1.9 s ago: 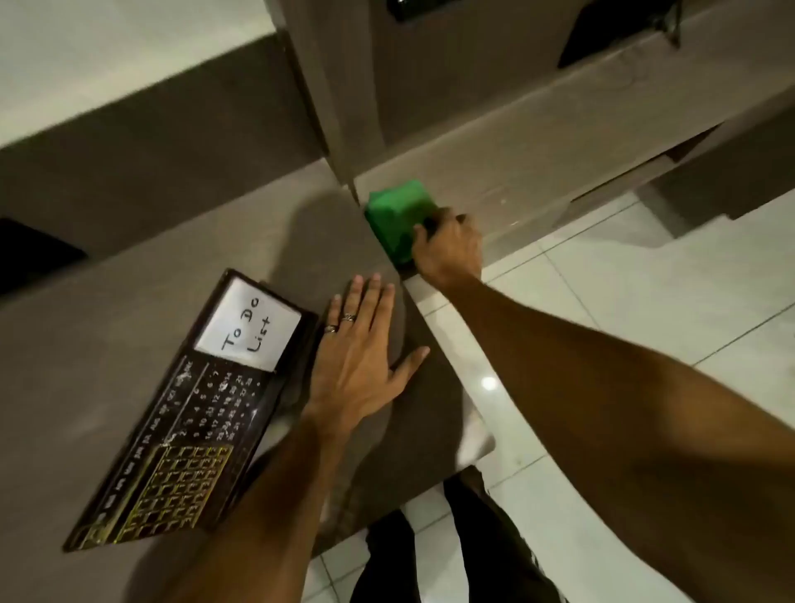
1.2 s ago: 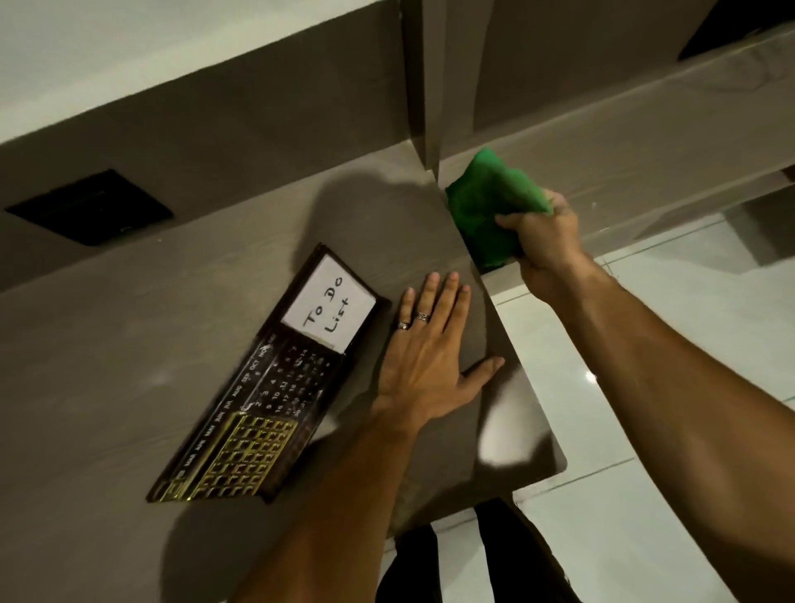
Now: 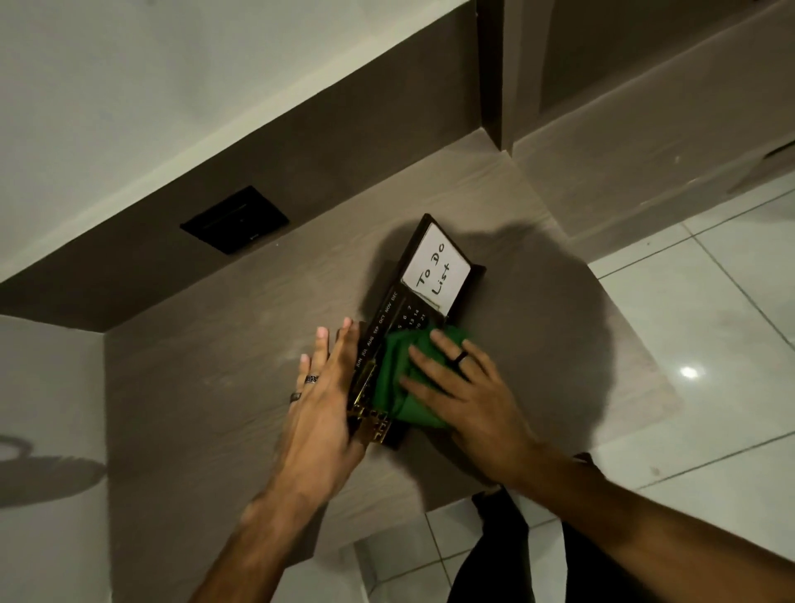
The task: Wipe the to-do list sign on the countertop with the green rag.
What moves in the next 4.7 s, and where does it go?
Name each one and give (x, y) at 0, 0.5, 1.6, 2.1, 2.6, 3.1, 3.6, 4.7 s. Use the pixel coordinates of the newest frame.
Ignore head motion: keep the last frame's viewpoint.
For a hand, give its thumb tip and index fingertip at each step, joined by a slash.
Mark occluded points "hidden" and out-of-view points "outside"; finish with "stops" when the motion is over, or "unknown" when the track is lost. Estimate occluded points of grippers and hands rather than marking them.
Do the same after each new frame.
green rag: (416, 377) (399, 359) (411, 357) (424, 302) (451, 272) (456, 311) (438, 350) (442, 365)
left hand: (377, 419)/(351, 321) (370, 423)/(350, 322) (376, 424)/(355, 317) (381, 420)/(352, 316) (377, 418)/(354, 317) (382, 417)/(347, 314) (374, 435)/(347, 318) (369, 428)/(329, 356)
right hand: (436, 409)/(400, 371) (424, 380)/(381, 346) (434, 367)/(390, 340) (453, 311)/(419, 275) (478, 298)/(460, 243) (461, 348)/(444, 299) (454, 386)/(426, 337) (483, 401)/(440, 348)

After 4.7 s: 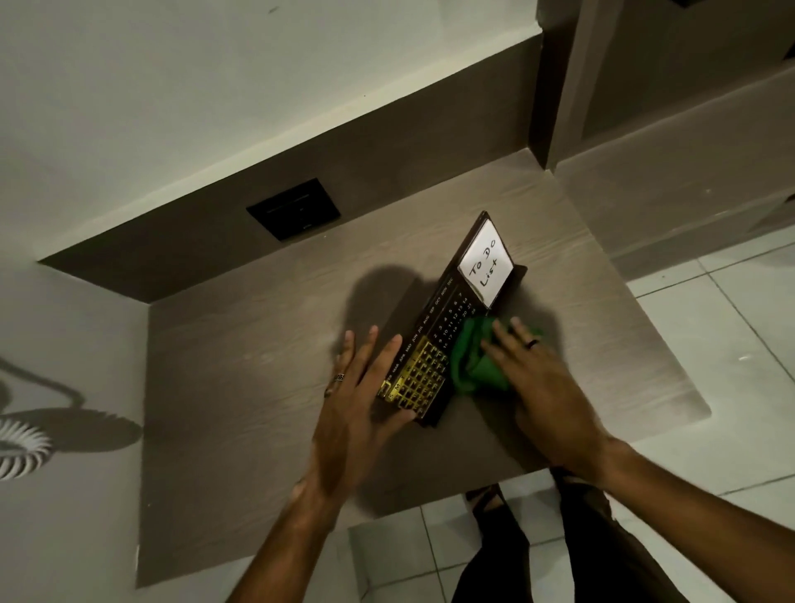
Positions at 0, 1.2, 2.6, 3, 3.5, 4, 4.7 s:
green rag: (484, 356) (438, 413) (488, 314) (509, 282) (475, 352) (492, 326) (533, 262)
right hand: (521, 393)/(486, 339) (459, 450)/(422, 414) (513, 361)/(484, 309) (539, 311)/(519, 271) (503, 382)/(465, 350) (510, 352)/(488, 334) (533, 281)/(521, 275)

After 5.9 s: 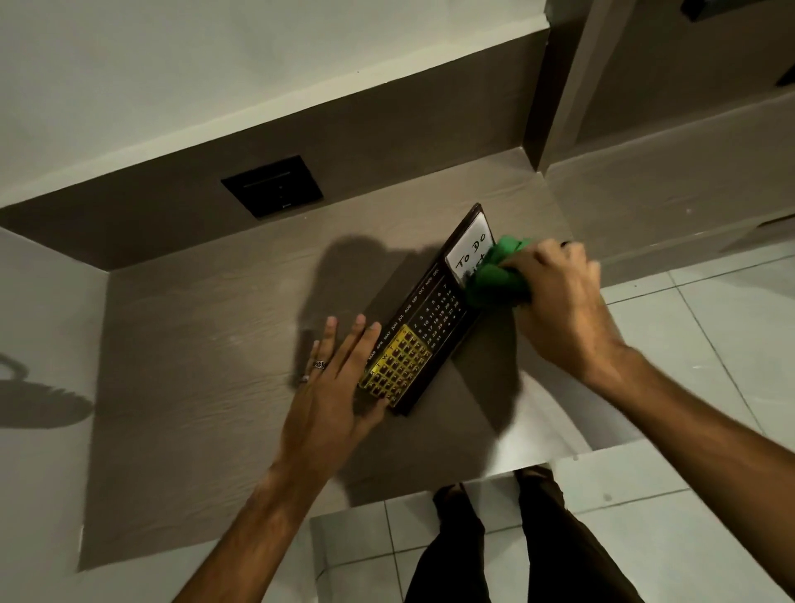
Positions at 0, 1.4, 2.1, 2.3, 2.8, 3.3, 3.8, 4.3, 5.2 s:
green rag: (499, 274) (491, 311) (479, 327) (491, 327) (474, 329) (480, 316) (501, 280) (477, 314) (444, 342)
dark to-do list sign with calendar grid: (432, 312) (438, 310) (432, 310) (435, 311) (434, 309) (436, 305) (437, 303) (437, 302) (435, 295)
right hand: (534, 301)/(506, 262) (472, 339)/(454, 319) (500, 314)/(528, 287) (513, 319)/(527, 291) (501, 340)/(484, 306) (499, 319)/(472, 302) (513, 288)/(495, 270) (498, 320)/(469, 299) (483, 366)/(443, 313)

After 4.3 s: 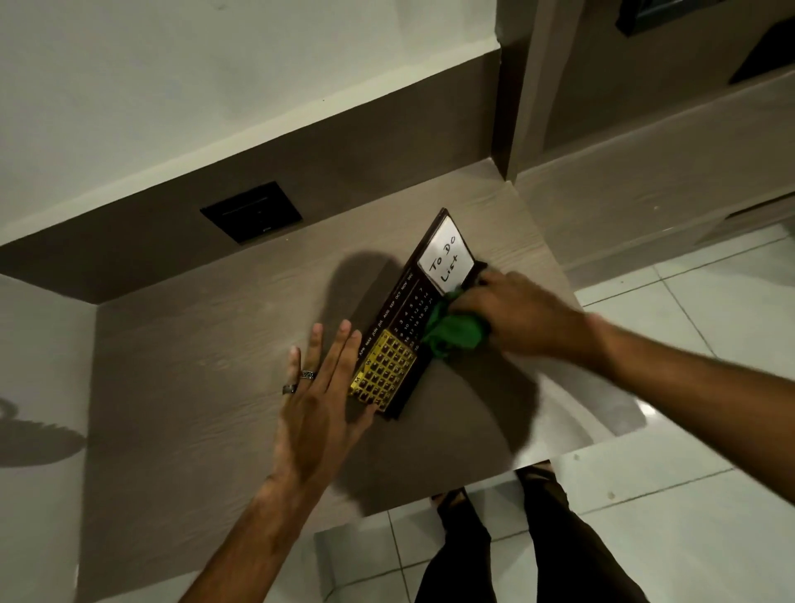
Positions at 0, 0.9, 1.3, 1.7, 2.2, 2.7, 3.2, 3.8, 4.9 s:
green rag: (455, 323) (425, 353) (447, 324) (475, 253) (469, 269) (399, 447) (413, 407) (400, 440) (459, 215)
right hand: (475, 328)/(445, 309) (460, 374)/(417, 325) (463, 340)/(446, 324) (496, 259)/(473, 252) (483, 268)/(467, 262) (409, 459)/(385, 438) (422, 416)/(406, 402) (408, 440)/(395, 428) (490, 247)/(469, 199)

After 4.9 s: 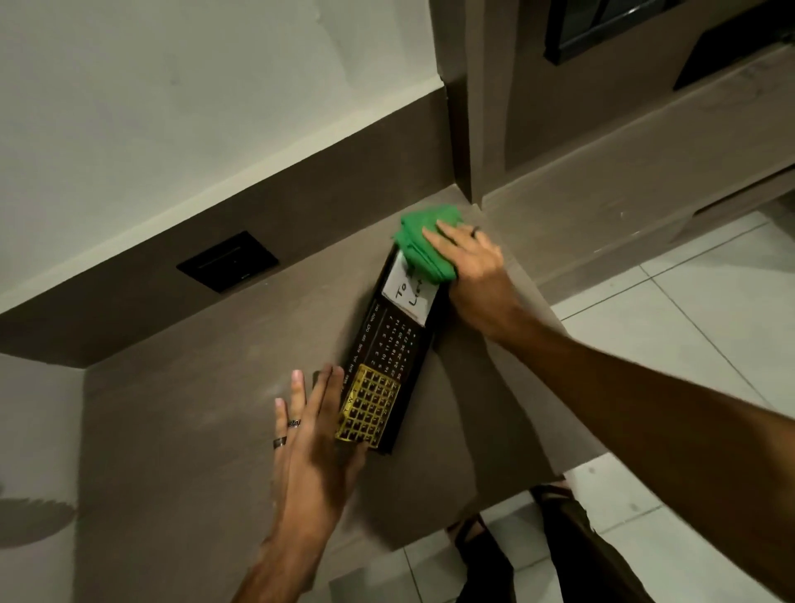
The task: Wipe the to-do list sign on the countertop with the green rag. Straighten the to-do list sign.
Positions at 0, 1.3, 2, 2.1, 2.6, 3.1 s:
green rag: (429, 242) (551, 225) (519, 234) (539, 235) stops
dark to-do list sign with calendar grid: (393, 344) (384, 350) (384, 350) (384, 350) (358, 354) (316, 316)
left hand: (365, 450)/(331, 365) (538, 368)/(500, 314) (528, 361)/(498, 318) (511, 364)/(486, 315) (365, 440)/(332, 354) (289, 376)/(276, 302)
right hand: (458, 273)/(431, 229) (568, 259)/(558, 210) (526, 250)/(518, 208) (492, 269)/(484, 218) (426, 339)/(421, 290) (402, 319)/(400, 294)

